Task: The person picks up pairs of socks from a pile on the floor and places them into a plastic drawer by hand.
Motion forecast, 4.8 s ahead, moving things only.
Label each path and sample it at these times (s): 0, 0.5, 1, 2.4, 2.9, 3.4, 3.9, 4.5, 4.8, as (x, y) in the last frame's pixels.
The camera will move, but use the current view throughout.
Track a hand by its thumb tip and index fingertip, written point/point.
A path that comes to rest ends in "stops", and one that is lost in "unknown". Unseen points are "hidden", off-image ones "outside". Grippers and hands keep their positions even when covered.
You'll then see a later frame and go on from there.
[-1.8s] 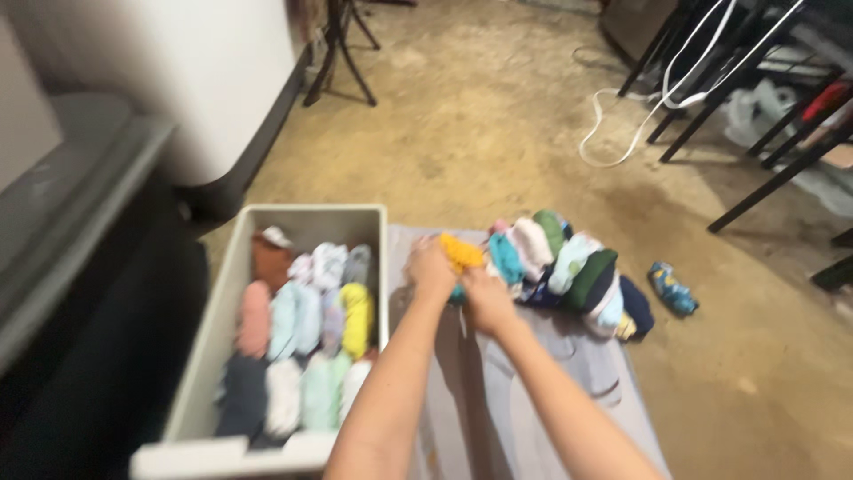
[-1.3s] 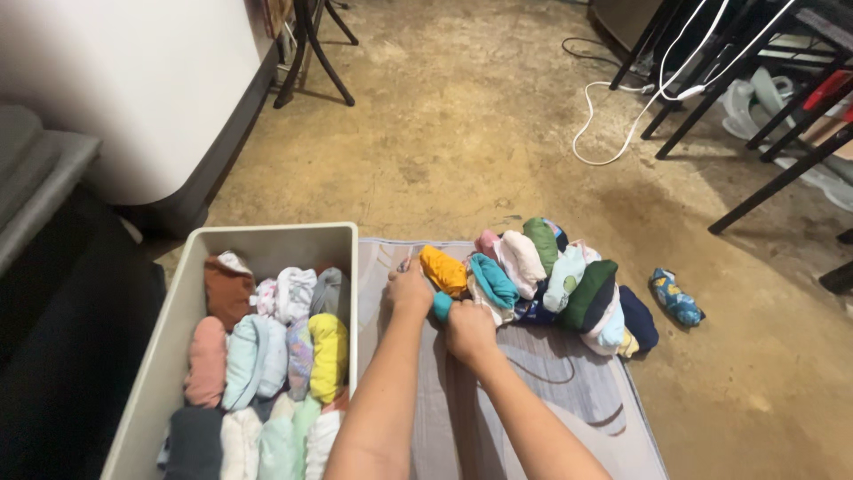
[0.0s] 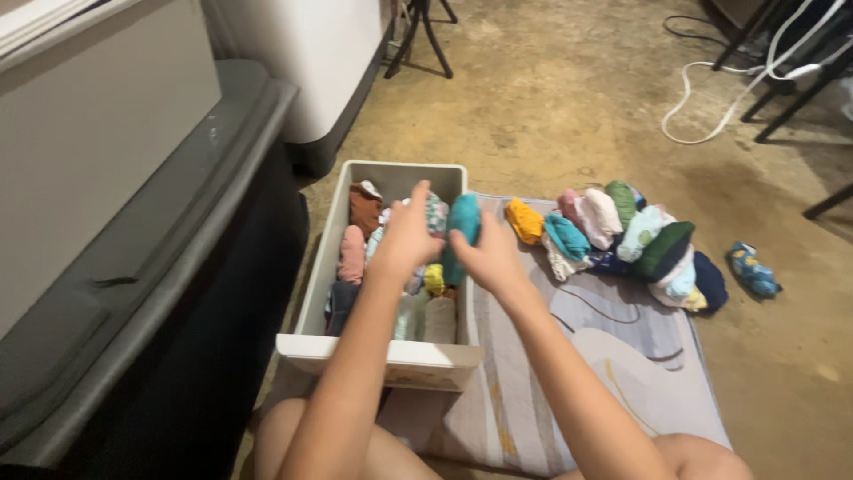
dark floral sock roll: (435, 213) (417, 238) (402, 259) stops
smooth teal sock roll: (461, 233) (421, 250) (427, 262) stops
wrinkled turquoise sock roll: (565, 236) (565, 236) (565, 236) (563, 190) (420, 193) (443, 193) (451, 204) stops
cream sock roll: (598, 216) (598, 216) (598, 216) (589, 177) (455, 208) (445, 259) (447, 268) stops
white sock roll: (558, 263) (558, 263) (558, 263) (558, 263) (558, 263) (558, 263) (558, 263) (551, 246) (554, 250)
left hand: (441, 244)/(424, 184) (411, 272)/(406, 243) (503, 243)/(488, 217) (576, 200)/(553, 166) (431, 210)/(414, 171) (451, 226)/(451, 187) (445, 220)/(440, 171) (569, 248)/(521, 239) (565, 263)/(537, 256)
right hand: (453, 234)/(469, 222) (414, 268)/(433, 240) (500, 268)/(505, 248) (581, 195)/(597, 176) (445, 229)/(449, 220) (417, 272)/(427, 275) (435, 294)/(430, 287) (588, 231)/(596, 216) (590, 243)/(601, 224)

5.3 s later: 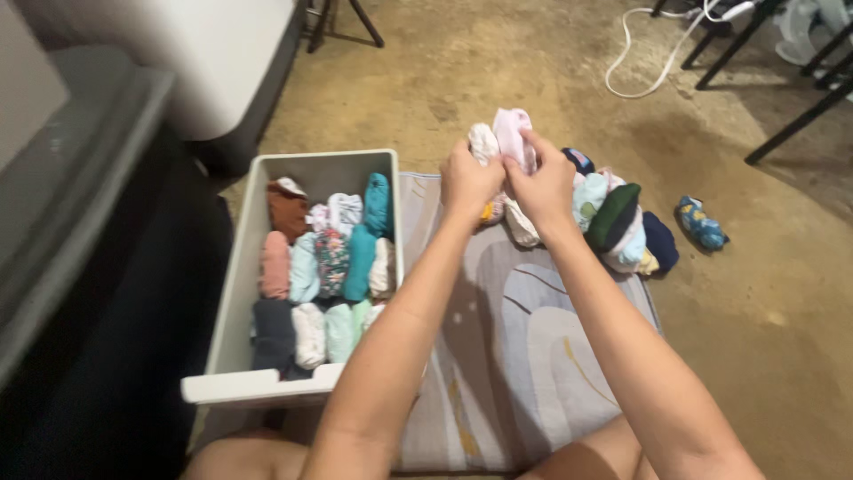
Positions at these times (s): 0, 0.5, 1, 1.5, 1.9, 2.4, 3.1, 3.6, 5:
white sock roll: (482, 144) (325, 160) (324, 181) (325, 200) stops
pale lilac sock roll: (513, 137) (356, 162) (352, 180) (355, 193) stops
orange sock roll: (488, 212) (488, 212) (488, 212) (488, 212) (488, 212) (488, 212) (473, 205) (353, 133) (285, 185)
left hand: (499, 158)/(474, 146) (335, 171)/(321, 151) (348, 204)/(342, 182) (337, 208)/(344, 186) (441, 183)/(446, 163) (492, 216)/(447, 200) (494, 228)/(475, 201) (394, 174)/(351, 111) (311, 214)/(306, 184)
right hand: (508, 161)/(525, 133) (355, 180)/(366, 157) (354, 203)/(358, 190) (359, 211)/(367, 180) (464, 191)/(462, 185) (529, 228)/(534, 216) (529, 222)/(540, 203) (395, 180)/(386, 145) (315, 217)/(305, 191)

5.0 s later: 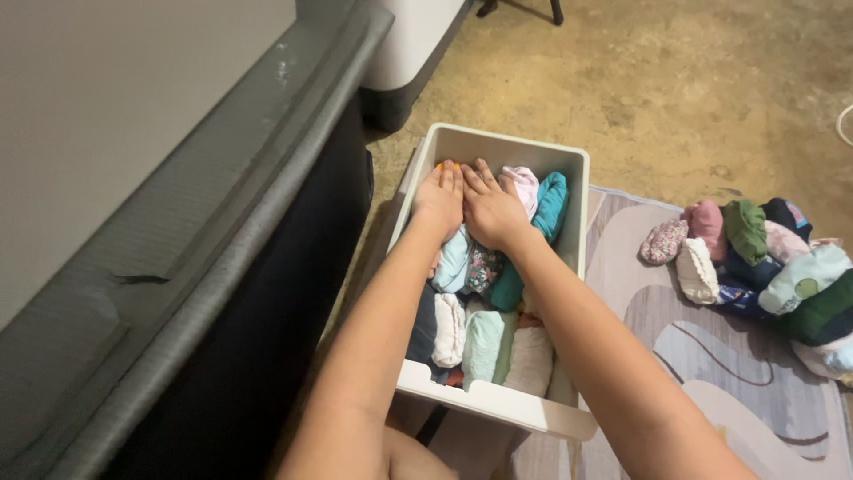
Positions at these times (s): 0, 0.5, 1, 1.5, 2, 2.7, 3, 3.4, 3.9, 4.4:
orange sock roll: (448, 167) (463, 188) stops
pink speckled sock roll: (662, 241) (662, 241) (662, 241) (662, 241) (662, 241) (655, 302) (633, 359) (650, 339) (520, 168) (528, 189)
off-white ruffled sock roll: (696, 271) (696, 271) (696, 271) (694, 266) (692, 261) (672, 313) (650, 372) (681, 347) (556, 166) (549, 188)
left hand: (454, 200)/(457, 167) (469, 208)/(464, 164) (463, 207)/(461, 171) (637, 214)/(635, 184) (651, 268)/(661, 236) (661, 334)/(638, 292) (636, 389)/(616, 348) (652, 370)/(621, 308) (523, 195)/(510, 150) (520, 213)/(526, 187)
right hand: (465, 206)/(461, 176) (475, 206)/(473, 171) (474, 206)/(475, 176) (672, 234)/(679, 215) (684, 281)/(710, 258) (652, 343)/(680, 330) (635, 387)/(661, 385) (664, 372)/(698, 346) (537, 192)/(550, 168) (546, 210)/(554, 189)

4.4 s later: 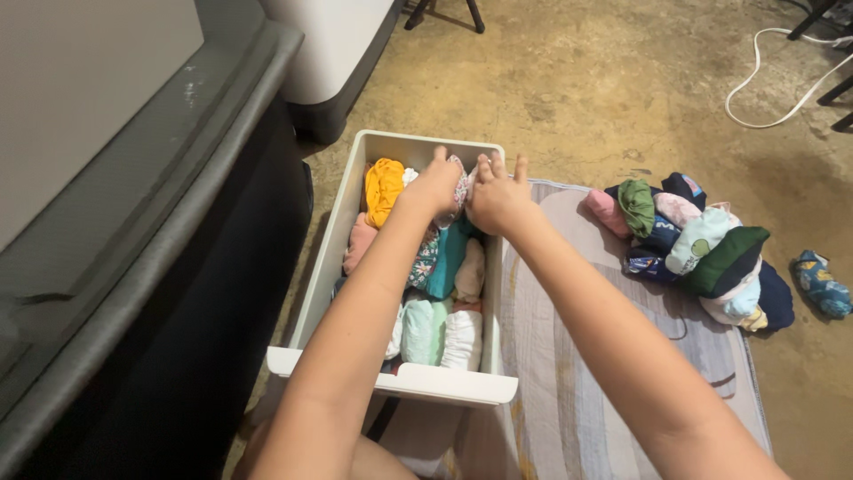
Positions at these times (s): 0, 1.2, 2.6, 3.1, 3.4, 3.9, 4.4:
olive green sock roll: (636, 205) hidden (544, 115) (394, 165) (395, 169) (396, 177) (397, 187)
pale blue pear-print sock roll: (700, 239) (700, 239) (579, 129) (428, 170) (427, 162) (428, 174) (429, 188)
left hand: (451, 207)/(455, 181) (675, 207)/(673, 179) (543, 140)/(544, 68) (404, 189)/(399, 155) (412, 189)/(410, 148) (409, 204)/(404, 160) (420, 215)/(404, 155)
right hand: (474, 202)/(482, 181) (691, 287)/(697, 279) (565, 150)/(594, 110) (420, 186)/(434, 159) (418, 187)/(425, 165) (412, 205)/(421, 170) (437, 211)/(434, 177)

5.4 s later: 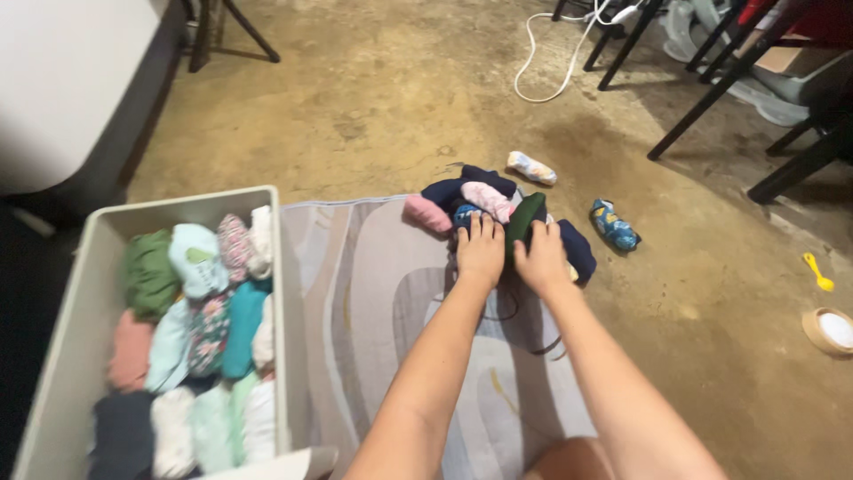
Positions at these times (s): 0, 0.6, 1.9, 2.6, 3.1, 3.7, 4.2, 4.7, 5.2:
navy sock roll: (468, 219) (499, 241) (224, 296) (253, 300) (227, 327) stops
dark green sock roll: (525, 224) (539, 272) (251, 272) (285, 277) (276, 296) (261, 328) stops
pale pink sock roll: hidden (522, 239) (522, 239) (522, 239) (522, 239) (522, 239) (515, 231) (505, 274) (317, 306)
light blue sock roll: (541, 256) (541, 256) (541, 256) (541, 256) (541, 256) (541, 256) (539, 245) (538, 294) (376, 328)
left hand: (496, 243)/(494, 221) (493, 256)/(474, 231) (247, 325)/(236, 259) (273, 327)/(272, 274) (263, 326)/(257, 277) (496, 251)/(499, 236) (530, 266)/(524, 233) (508, 291)/(496, 254) (345, 334)/(293, 263)
right hand: (517, 244)/(536, 223) (546, 279)/(552, 258) (257, 310)/(253, 275) (291, 341)/(286, 275) (272, 332)/(264, 292) (531, 275)/(547, 244) (535, 266)/(547, 247) (535, 310)/(549, 275) (386, 336)/(388, 298)

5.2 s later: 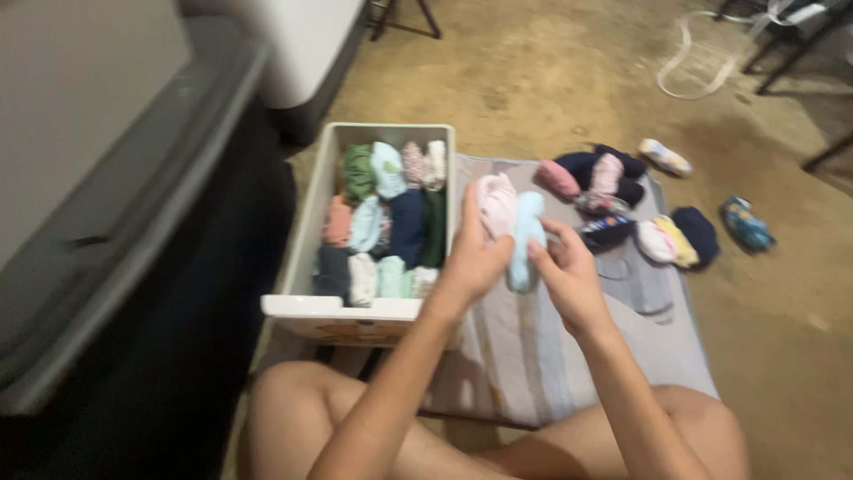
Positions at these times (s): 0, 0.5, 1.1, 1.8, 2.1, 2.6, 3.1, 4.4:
pale pink sock roll: (496, 205) (334, 190) (334, 202) (333, 217) stops
light blue sock roll: (526, 237) (364, 195) (360, 220) stops
white sock roll with pink trim: (654, 241) (654, 241) (654, 241) (654, 241) (654, 241) (648, 235) (634, 239) (388, 257)
pale yellow sock roll: (677, 241) (677, 241) (677, 241) (677, 241) (677, 241) (670, 239) (666, 256) hidden
left hand: (504, 236)/(474, 179) (361, 220)/(333, 181) (360, 231)/(351, 195) (395, 217)/(376, 172) (542, 190)/(527, 160) (670, 248)/(651, 227) (661, 268)/(652, 244) (391, 282)/(396, 246)
right hand: (531, 247)/(534, 223) (361, 214)/(377, 195) (364, 238)/(363, 201) (393, 225)/(391, 194) (553, 192)/(553, 181) (683, 270)/(684, 256) (657, 272)/(668, 257) (396, 282)/(407, 264)

